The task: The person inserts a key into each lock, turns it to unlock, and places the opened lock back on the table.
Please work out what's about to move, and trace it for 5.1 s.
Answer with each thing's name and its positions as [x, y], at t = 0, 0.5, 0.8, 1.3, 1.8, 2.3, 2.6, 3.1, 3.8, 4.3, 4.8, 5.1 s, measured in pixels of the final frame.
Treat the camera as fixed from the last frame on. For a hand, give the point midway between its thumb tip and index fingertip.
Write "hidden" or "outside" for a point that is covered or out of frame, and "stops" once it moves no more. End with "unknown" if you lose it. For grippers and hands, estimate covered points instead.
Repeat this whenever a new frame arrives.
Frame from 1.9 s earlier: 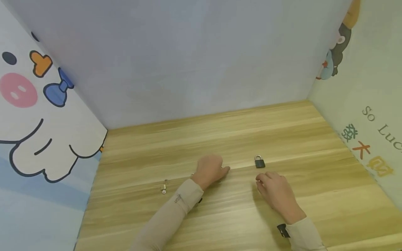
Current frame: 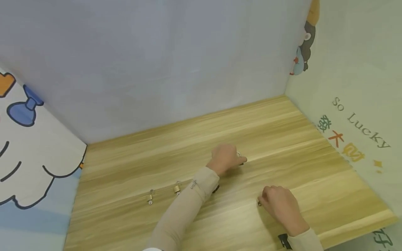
black padlock: [240, 159] [231, 160] [229, 161] [228, 160] [227, 161] [225, 162] [225, 162] [224, 162] [223, 162] stops
small silver key: [259, 203] [256, 201] [255, 199] [253, 197] [238, 187] [229, 176] [228, 174] [227, 174] [226, 171] hidden hidden hidden
left hand: [234, 158] [225, 160] [224, 162] [223, 160] [221, 161] [220, 161] [220, 162] [218, 163] [217, 162] [217, 164] [216, 164] [214, 165]
right hand: [255, 195] [253, 200] [254, 201] [248, 196] [234, 183] [225, 173] [225, 172] [224, 171] [220, 171] [217, 171] [217, 171] [221, 173]

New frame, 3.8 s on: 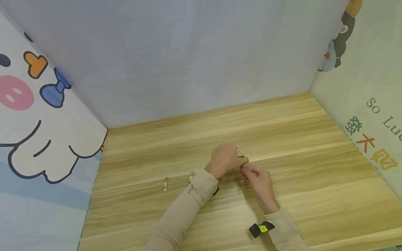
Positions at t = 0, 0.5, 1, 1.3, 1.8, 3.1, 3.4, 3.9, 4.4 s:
black padlock: [241, 158] [240, 157] [240, 156] [239, 156] [236, 163] [235, 163] [237, 163] [241, 156] [243, 159]
left hand: [235, 158] [235, 159] [233, 160] [231, 160] [227, 164] [225, 163] [226, 163] [232, 158] [236, 161]
right hand: [237, 167] [234, 166] [234, 167] [237, 168] [245, 163] [240, 165] [243, 164] [247, 164] [249, 166]

